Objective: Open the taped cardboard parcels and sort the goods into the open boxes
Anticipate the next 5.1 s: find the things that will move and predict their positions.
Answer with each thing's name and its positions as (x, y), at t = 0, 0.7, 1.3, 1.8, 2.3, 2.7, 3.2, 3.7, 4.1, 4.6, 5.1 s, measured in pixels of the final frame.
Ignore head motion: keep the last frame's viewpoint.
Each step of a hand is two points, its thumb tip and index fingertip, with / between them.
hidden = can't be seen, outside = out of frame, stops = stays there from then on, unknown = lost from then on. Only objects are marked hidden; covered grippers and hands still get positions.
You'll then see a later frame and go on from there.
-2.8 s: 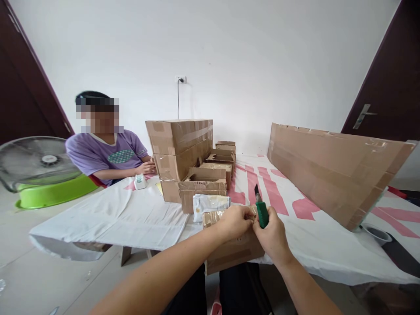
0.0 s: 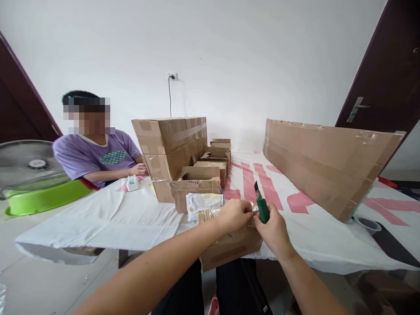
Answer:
green utility knife: (262, 207) (269, 213) (272, 210) (277, 216) (276, 217) (276, 221) (281, 226) (271, 226) (279, 225) (314, 230) (302, 253)
torn strip of packing tape: hidden hidden hidden hidden hidden hidden hidden hidden hidden (297, 231) (290, 245)
left hand: (249, 214)/(251, 217) (254, 215)/(257, 216) (256, 214)/(256, 215) (257, 214)/(255, 217) (261, 220)/(257, 219) (259, 219)/(257, 221) (258, 219)/(254, 220) (258, 220)/(253, 221) (259, 223)/(253, 221) (253, 220)/(247, 222) (238, 253)/(245, 240)
right hand: (256, 214)/(260, 212) (259, 219)/(262, 218) (258, 218)/(264, 218) (259, 224)/(266, 226) (258, 223)/(264, 220) (261, 228)/(267, 226) (261, 231)/(268, 231) (258, 236)/(264, 231) (266, 237)/(271, 235) (305, 237)/(306, 233) (295, 263)/(292, 254)

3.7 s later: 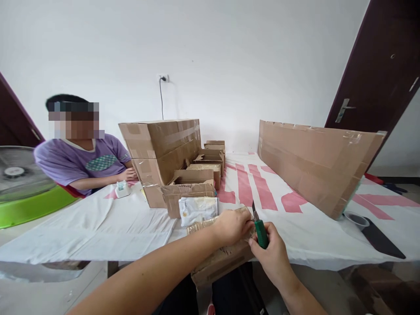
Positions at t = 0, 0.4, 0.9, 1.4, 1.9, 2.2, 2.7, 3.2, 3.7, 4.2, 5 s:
green utility knife: (260, 230) (268, 228) (305, 231) (295, 255) (286, 226) (273, 229) stops
small cardboard parcel with brown tape: (221, 254) (223, 252) (221, 248) (221, 239) (223, 252) (223, 249) (218, 243) (229, 244) (225, 240) (215, 232) (200, 236)
purple tissue pack: hidden hidden hidden hidden (216, 242) (216, 242) (216, 242) (216, 242) (213, 241) (204, 231) (201, 204)
torn strip of packing tape: hidden hidden (290, 232) (285, 245) (281, 256) stops
left hand: (251, 223)/(247, 223) (253, 225)/(247, 224) (247, 223)/(241, 225) (232, 258)/(239, 244) (237, 295)/(237, 266) (232, 285)/(233, 264) (228, 278)/(233, 266) (217, 246)/(218, 239) (222, 269)/(210, 248) (208, 250)/(198, 245) (190, 245)/(188, 236)
right hand: (252, 238)/(258, 234) (260, 240)/(265, 237) (298, 237)/(299, 233) (290, 264)/(287, 255) (288, 229)/(288, 224) (259, 218)/(258, 215) (221, 243)/(216, 225) (234, 237)/(224, 209) (233, 236)/(232, 238) (227, 215)/(229, 222) (231, 183)/(231, 188)

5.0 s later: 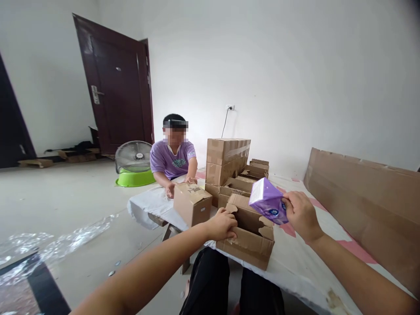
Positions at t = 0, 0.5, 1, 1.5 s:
small cardboard parcel with brown tape: (246, 234) (247, 235) (247, 235) (241, 227)
purple tissue pack: (269, 201) (260, 189) (271, 193) (276, 256)
left hand: (237, 239)/(236, 231) (255, 179)/(256, 182) (261, 188)/(261, 183) (219, 247)/(210, 234)
right hand: (284, 198)/(283, 202) (270, 189)/(267, 194) (275, 190)/(270, 186) (287, 271)/(273, 246)

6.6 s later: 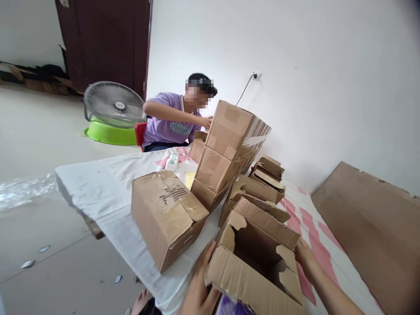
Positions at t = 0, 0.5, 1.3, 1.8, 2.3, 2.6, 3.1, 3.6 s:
small cardboard parcel with brown tape: (257, 261) (254, 256) (248, 247) (254, 219) (252, 209) (253, 203) stops
purple tissue pack: (235, 307) (235, 307) (221, 294) (226, 257) (233, 235) (235, 226) (239, 227) (243, 229)
left hand: (222, 276)/(216, 247) (215, 267)/(217, 247) (201, 263)/(201, 241) (207, 266)/(205, 244) (208, 270)/(211, 257) (210, 271)/(213, 263) (210, 270)/(214, 263) (212, 289)/(218, 282)
right hand: (290, 230)/(285, 237) (291, 252)/(272, 247) (222, 311)/(216, 284) (230, 260)/(228, 240) (234, 240)/(233, 221) (235, 230)/(236, 212) (236, 248)/(234, 228) outside/(227, 307)

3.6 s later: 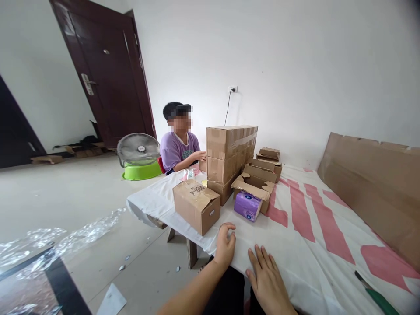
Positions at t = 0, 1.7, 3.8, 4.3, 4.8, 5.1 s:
green utility knife: (377, 297) (377, 297) (377, 297) (378, 297) (324, 225) (263, 213)
small taped parcel with black print: (197, 206) (197, 206) (271, 236) (276, 236) (273, 229) (271, 229)
left hand: (232, 234)/(235, 231) (255, 248)/(247, 229) (235, 222)/(240, 221) (246, 220)/(247, 223) (245, 224)/(248, 224) (245, 225)/(248, 224)
right hand: (248, 269)/(248, 249) (311, 293)/(312, 299) (286, 286)/(285, 293) (372, 295)/(373, 293) (331, 236)/(324, 219) (277, 220)/(260, 210)

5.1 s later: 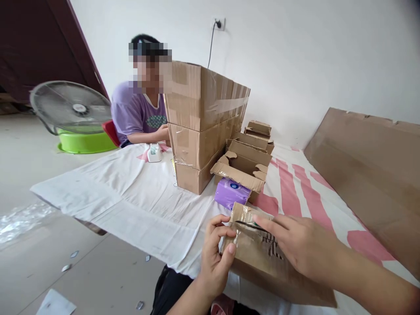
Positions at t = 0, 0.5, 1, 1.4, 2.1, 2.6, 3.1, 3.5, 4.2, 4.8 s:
green utility knife: (262, 229) (292, 241) (334, 276) (359, 295) hidden hidden hidden outside stops
small taped parcel with black print: (276, 255) (275, 256) (277, 260) (277, 260) (271, 262) (271, 263) (272, 267) (280, 269) (279, 265) (279, 265)
left hand: (231, 243)/(234, 236) (231, 240)/(234, 235) (232, 243)/(235, 222) (232, 247)/(241, 233) (234, 247)/(241, 232) (234, 246)/(240, 243) (218, 261)/(241, 269) (240, 261)/(243, 260) stops
right hand: (282, 234)/(256, 219) (307, 246)/(279, 236) unknown

